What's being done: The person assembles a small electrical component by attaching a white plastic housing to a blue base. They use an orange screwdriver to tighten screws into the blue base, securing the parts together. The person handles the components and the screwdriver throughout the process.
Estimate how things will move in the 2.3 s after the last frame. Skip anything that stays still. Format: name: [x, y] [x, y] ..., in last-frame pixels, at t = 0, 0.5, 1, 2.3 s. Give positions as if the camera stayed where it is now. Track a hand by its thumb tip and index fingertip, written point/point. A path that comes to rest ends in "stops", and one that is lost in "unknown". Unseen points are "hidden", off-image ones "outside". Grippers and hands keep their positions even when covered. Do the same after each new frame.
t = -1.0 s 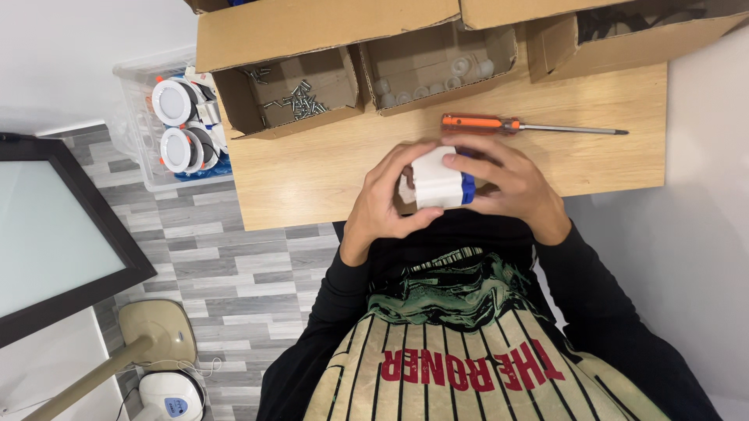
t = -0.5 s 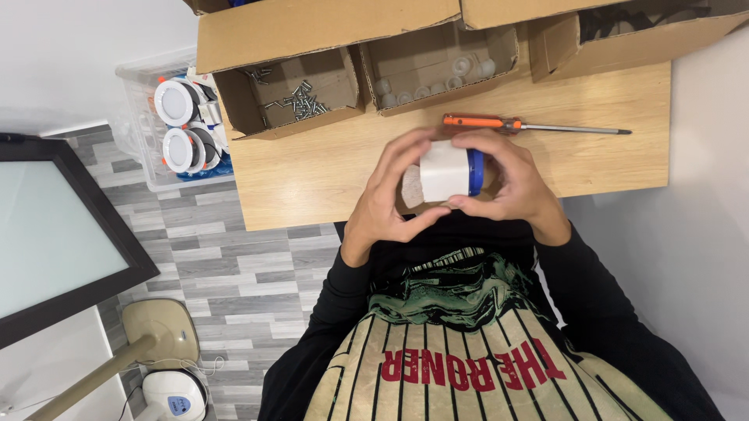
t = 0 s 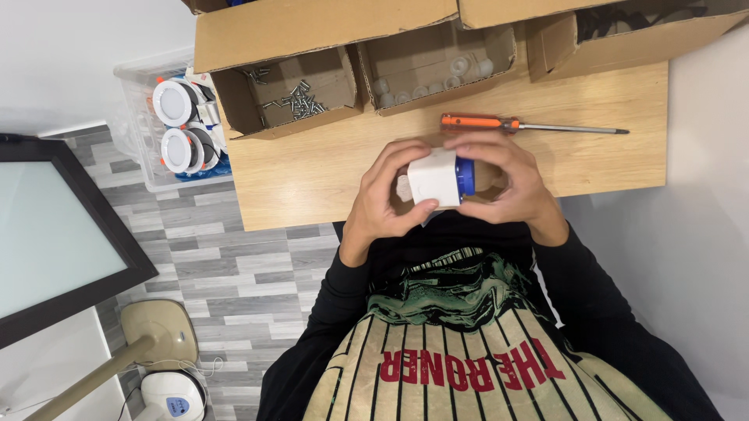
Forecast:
left hand: [439, 204]/[427, 146] [442, 201]/[429, 163] [439, 198]/[424, 136] [441, 211]/[422, 140]

